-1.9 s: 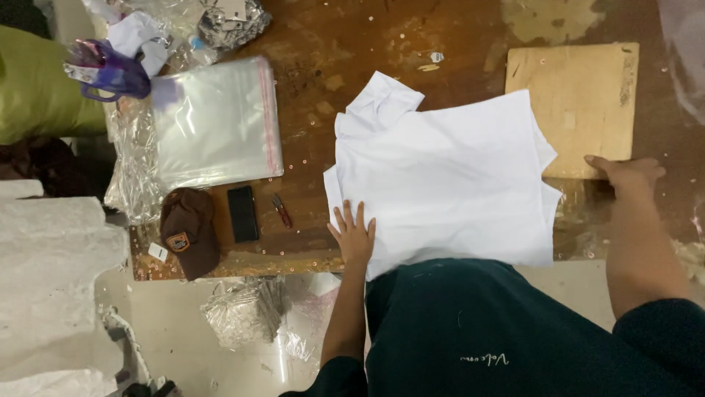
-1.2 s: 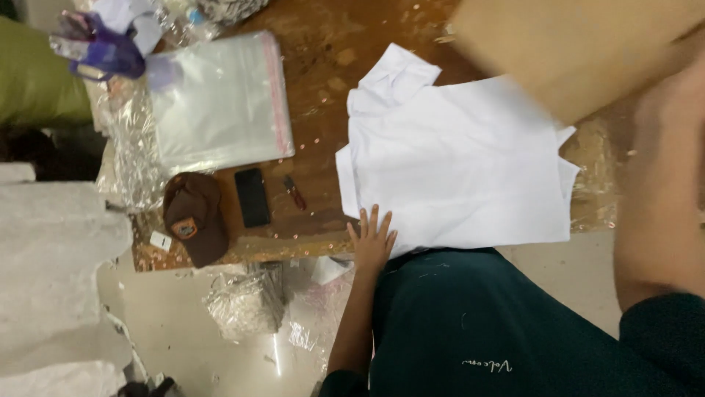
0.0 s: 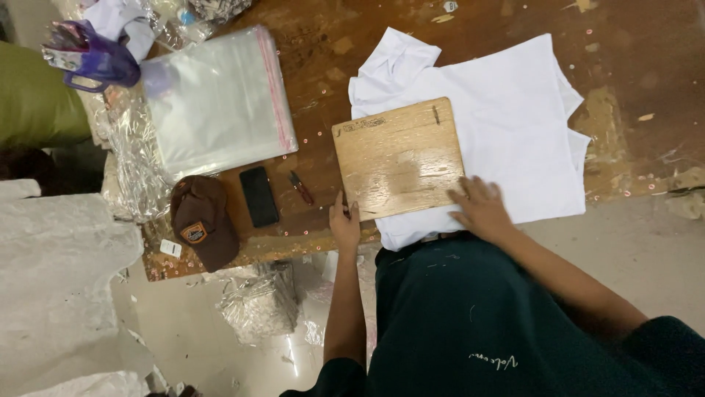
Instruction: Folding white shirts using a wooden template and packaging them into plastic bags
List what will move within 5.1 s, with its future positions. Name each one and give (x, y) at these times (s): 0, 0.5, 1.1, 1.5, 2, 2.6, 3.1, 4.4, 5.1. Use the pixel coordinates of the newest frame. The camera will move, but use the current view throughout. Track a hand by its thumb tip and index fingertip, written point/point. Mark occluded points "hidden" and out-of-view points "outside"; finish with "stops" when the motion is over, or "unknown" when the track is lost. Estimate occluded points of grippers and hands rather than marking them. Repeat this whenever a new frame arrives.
wooden folding board: (399, 159) (389, 149) (389, 149) (389, 149) (389, 149) (389, 149) (389, 149) (389, 149) (353, 162)
white short-sleeved shirt: (485, 138) (486, 134) (491, 120) (487, 119) (480, 101) (481, 96) (471, 134) (427, 140) (405, 170)
left hand: (356, 204)/(340, 192) (408, 246)/(395, 229) (378, 190)/(393, 195) (433, 211)/(438, 192) (404, 135)/(401, 132) (381, 67)/(381, 65) (395, 154)/(397, 142) (474, 183)/(469, 163) (368, 202)/(361, 211)
right hand: (453, 214)/(450, 193) (570, 200)/(549, 209) (577, 163)/(558, 158) (473, 208)/(469, 185) (557, 120)/(579, 108) (528, 57)/(531, 51) (528, 106)/(536, 85) (450, 72)/(445, 77) (399, 127)/(402, 115)

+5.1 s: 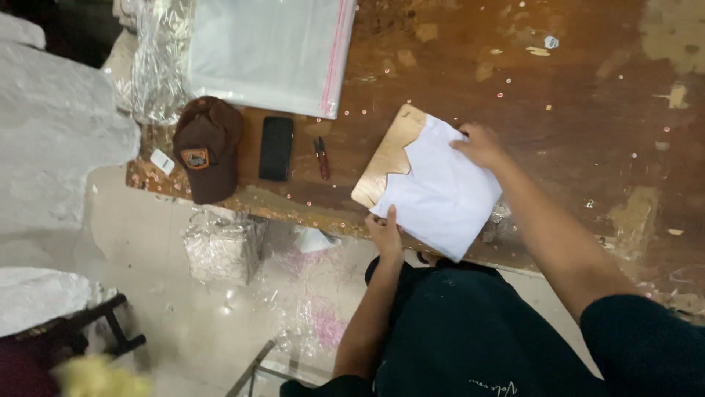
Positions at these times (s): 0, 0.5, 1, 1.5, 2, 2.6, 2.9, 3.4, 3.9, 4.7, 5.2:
wooden folding board: (388, 158) (469, 245) (454, 239) (458, 232) (471, 231) (584, 273) (637, 150) stops
white short-sleeved shirt: (441, 190) (466, 173) (459, 174) (472, 166) (478, 161) (488, 159) (478, 179) (467, 194) (486, 174) stops
clear plastic bag: hidden hidden hidden hidden hidden hidden hidden hidden hidden (279, 15) (358, 85)
left hand: (391, 206)/(379, 211) (398, 217)/(403, 213) (411, 207)/(402, 202) (408, 199)/(403, 193) (467, 157)/(470, 136) (489, 203)/(494, 179) (475, 238)/(478, 214) (433, 224)/(411, 214) (486, 208)/(479, 187) (322, 77)/(321, 77) (390, 132)/(390, 132)
right hand: (451, 144)/(457, 133) (535, 185)/(531, 172) (510, 202)/(518, 202) (533, 228)/(536, 230) (486, 233)/(481, 238) (613, 339)/(618, 334) (603, 240)/(601, 237) (503, 205)/(508, 195) (476, 186)/(476, 188) (480, 177)/(483, 186) (480, 182)/(484, 188)

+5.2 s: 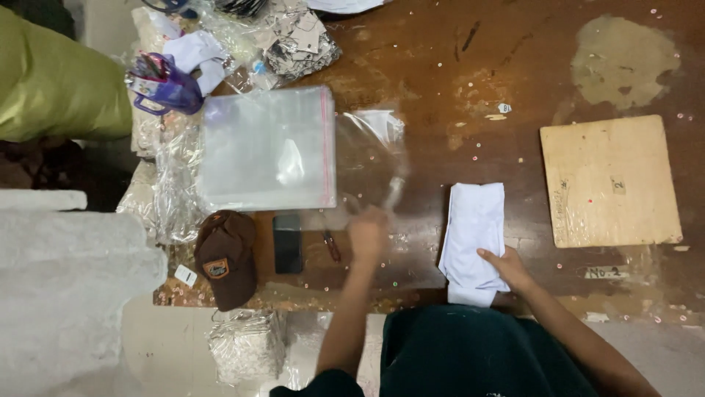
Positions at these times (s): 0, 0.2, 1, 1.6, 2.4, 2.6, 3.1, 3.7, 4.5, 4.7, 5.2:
white short-sleeved shirt: (475, 240) (491, 248) (548, 278) (508, 291) (464, 235) (464, 238) (464, 230) (476, 231) (471, 198) (468, 198) (465, 197)
clear plastic bag: (347, 187) (393, 225) (418, 233) (452, 232) (465, 241) (467, 242) (466, 238) (479, 236) (472, 214) stops
left hand: (383, 220)/(383, 220) (434, 278)/(430, 274) (481, 272)/(482, 253) (484, 292)/(503, 289) (488, 310)/(495, 288) (442, 281)/(425, 267) (462, 257)/(449, 241) (446, 314)/(436, 280) (430, 288)/(429, 280) (423, 284)/(426, 278) (416, 267)/(419, 268)
right hand: (475, 250)/(481, 251) (494, 260)/(499, 263) (550, 298)/(563, 297) (514, 314)/(515, 304) (477, 269)/(482, 243) (452, 292)/(451, 266) (492, 273)/(486, 260) (511, 310)/(513, 297) (440, 301)/(437, 292) (435, 300)/(432, 291) (458, 319)/(453, 309)

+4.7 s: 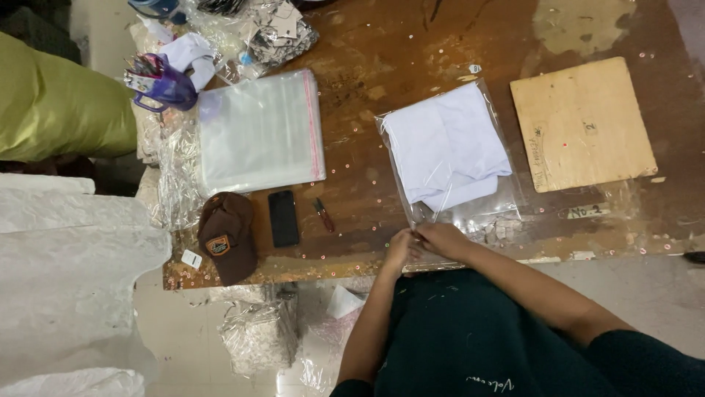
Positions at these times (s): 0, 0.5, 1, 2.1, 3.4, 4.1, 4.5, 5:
white short-sleeved shirt: (446, 148) (444, 150) (444, 150) (451, 173) (440, 215) hidden hidden hidden
clear plastic bag: (449, 163) (449, 163) (446, 164) (451, 175) (445, 215) hidden hidden hidden
left hand: (411, 234)/(415, 231) (405, 221)/(409, 223) (388, 222)/(388, 207) (404, 220)/(400, 220) (493, 265)/(505, 255) (460, 246)/(459, 225) (479, 278)/(491, 253) outside
right hand: (424, 247)/(421, 240) (443, 255)/(439, 248) (679, 256)/outside (512, 208)/(511, 212) (438, 176)/(438, 168) (479, 202)/(481, 187) (475, 269)/(479, 250) (510, 389)/(528, 382)

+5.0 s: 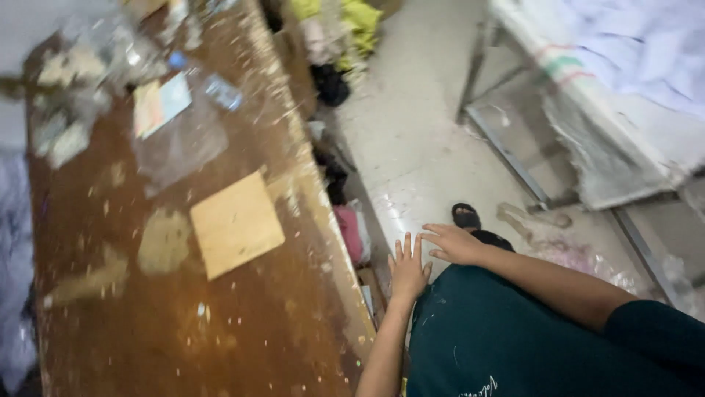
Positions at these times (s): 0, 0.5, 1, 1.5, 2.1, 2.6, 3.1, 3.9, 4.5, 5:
wooden folding board: (237, 225) (237, 225) (237, 225) (237, 225) (237, 225) (237, 225) (237, 225) (237, 225) (198, 210) (195, 251)
white short-sleeved shirt: (639, 50) (639, 50) (639, 50) (649, 31) (401, 138) (346, 176) (282, 280) (260, 280) (251, 294) (251, 294)
left hand: (431, 265)/(418, 236) (567, 130)/(577, 115) (593, 23)/(600, 6) outside (370, 211)/(373, 206) (354, 278)/(367, 279) (350, 384)/outside (273, 336)/(262, 349) (314, 343)/(304, 354) (308, 373)/(296, 392)
right hand: (429, 253)/(420, 237) (590, 135)/(595, 126) (697, 80)/outside (687, 7)/(688, 4) (496, 79)/(485, 74) (281, 134)/(270, 136) (291, 334)/(273, 337) (232, 210)/(230, 198) (217, 184)/(215, 165) (187, 189)/(180, 184)

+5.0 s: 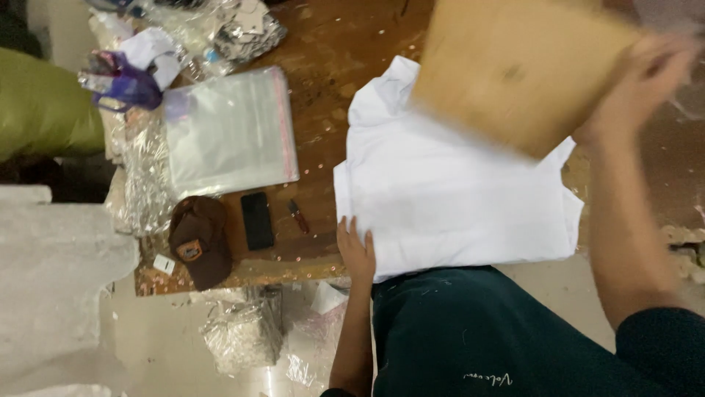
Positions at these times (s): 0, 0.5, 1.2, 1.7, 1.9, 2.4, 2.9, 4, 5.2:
wooden folding board: (523, 72) (380, 196) (382, 179) stops
white short-sleeved shirt: (457, 193) (457, 193) (457, 193) (466, 177) (468, 178) (481, 165) (485, 153) (465, 166) (464, 187)
left hand: (368, 232)/(353, 217) (334, 231)/(325, 220) (327, 238)/(316, 229) (387, 272)/(384, 263) (388, 285)/(388, 273) (365, 214)/(370, 200) (414, 228)/(408, 212) (371, 190)/(374, 187) (418, 186)/(411, 163)
right hand: (633, 74)/(647, 64) (419, 160)/(435, 137) (555, 266)/(566, 270) (544, 247)/(517, 255) (541, 254)/(516, 255) (545, 215)/(566, 208) (579, 219)/(598, 202) (539, 163)/(541, 156) (439, 126)/(441, 126)

